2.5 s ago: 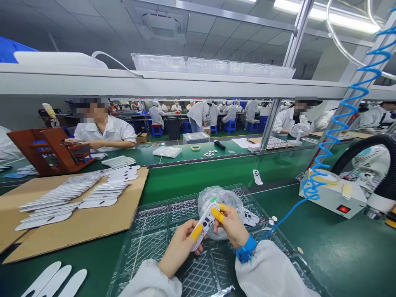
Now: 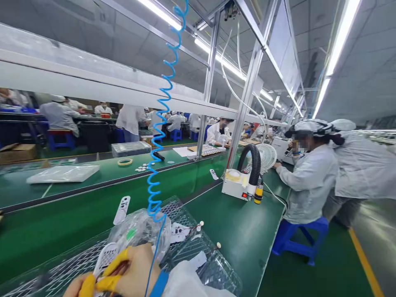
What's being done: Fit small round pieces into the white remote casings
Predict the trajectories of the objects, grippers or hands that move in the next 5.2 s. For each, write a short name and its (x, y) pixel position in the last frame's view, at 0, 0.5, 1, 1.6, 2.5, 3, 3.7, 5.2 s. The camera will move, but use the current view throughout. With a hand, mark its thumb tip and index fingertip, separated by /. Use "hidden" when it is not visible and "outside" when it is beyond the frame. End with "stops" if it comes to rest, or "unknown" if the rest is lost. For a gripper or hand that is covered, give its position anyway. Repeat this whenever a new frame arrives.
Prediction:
white remote casing: (104, 266) (100, 275) (95, 286) outside outside outside outside outside
white circuit board with wires: (197, 261) (197, 261) (197, 261) (193, 277) (250, 237) (225, 226) outside (85, 284)

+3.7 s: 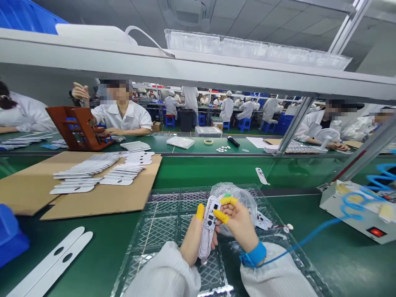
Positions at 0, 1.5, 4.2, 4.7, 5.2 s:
white remote casing: (209, 229) (207, 213) (290, 179) stops
white remote casing: (63, 262) (63, 262) (207, 234) (208, 223) (208, 222)
white circuit board with wires: (212, 216) (212, 206) hidden hidden hidden
small round white piece: hidden hidden (231, 208) (219, 211) (216, 214)
left hand: (204, 208)/(219, 227) (202, 215)/(203, 219) (214, 217)/(214, 219) (215, 217)/(213, 216) (213, 220)/(216, 217)
right hand: (215, 214)/(221, 206) (227, 203)/(223, 207) (234, 217)/(232, 208) (222, 215)/(221, 207) (221, 217)/(219, 209)

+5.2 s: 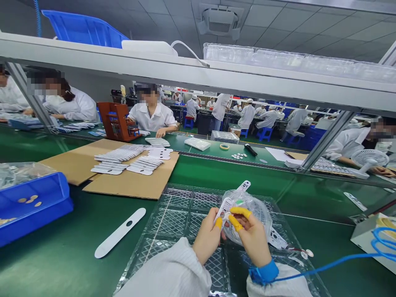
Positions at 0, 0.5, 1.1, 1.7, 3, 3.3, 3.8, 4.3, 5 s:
white remote casing: (221, 219) (224, 220) (229, 220) (246, 221) (236, 231) (236, 225) (236, 216) (239, 220) (244, 220)
white circuit board with wires: hidden hidden hidden (271, 225) (381, 273) (285, 205) (239, 210) (230, 212) (231, 211)
left hand: (223, 220)/(226, 218) (224, 234)/(230, 224) (228, 227)/(232, 220) (232, 218)/(231, 217) (228, 218)/(227, 218) (226, 214)/(222, 211) (227, 215)/(228, 214) (228, 225)/(234, 217) (232, 221)/(234, 219)
right hand: (232, 219)/(231, 212) (234, 220)/(233, 209) (227, 219)/(229, 216) (268, 230)/(267, 224) outside/(379, 265) (289, 201)/(285, 191) (245, 205)/(245, 201) (237, 208)/(241, 205) (235, 206)/(245, 205)

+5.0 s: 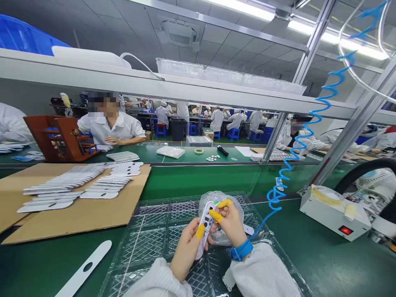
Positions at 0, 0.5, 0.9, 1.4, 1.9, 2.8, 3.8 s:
white remote casing: (204, 229) (210, 228) (215, 216) (192, 204) (192, 192) stops
white remote casing: (85, 269) (85, 269) (85, 269) (85, 269) (85, 269) (114, 244) (202, 224)
white circuit board with wires: (207, 218) (210, 221) (215, 212) (186, 198) hidden hidden hidden
small round white piece: hidden hidden hidden hidden hidden (217, 225) (206, 221)
left hand: (208, 227)/(211, 225) (210, 228)/(213, 224) (208, 228)/(210, 226) (182, 213)/(182, 211) (158, 191)/(152, 186) (124, 241)/(124, 236) (205, 231)/(207, 226)
right hand: (211, 212)/(220, 208) (214, 211)/(213, 216) (222, 203)/(221, 207) (228, 213)/(227, 218) (217, 230)/(212, 225) (216, 227)/(215, 224) (205, 226)/(212, 221)

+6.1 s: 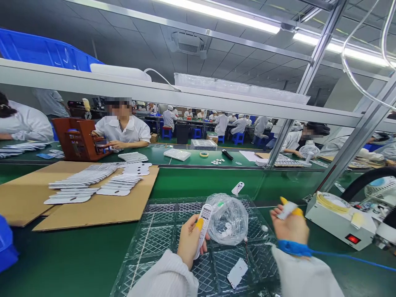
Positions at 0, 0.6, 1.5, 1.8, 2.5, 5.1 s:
white remote casing: (201, 230) (202, 224) (207, 222) (206, 223) (206, 222) hidden
white circuit board with wires: (286, 210) (218, 209) (210, 213) (209, 215) (210, 215) hidden
left hand: (205, 221)/(206, 222) (209, 220)/(205, 219) (199, 213)/(209, 224) (202, 216)/(211, 225) (203, 216)/(210, 224) unknown
right hand: (277, 198)/(270, 197) (219, 204)/(219, 202) (217, 207)/(219, 204) (214, 210)/(216, 206) (216, 208)/(218, 207) unknown

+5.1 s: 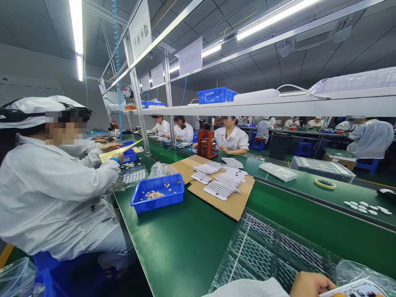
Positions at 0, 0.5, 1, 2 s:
white remote casing: hidden hidden (288, 233) (293, 209)

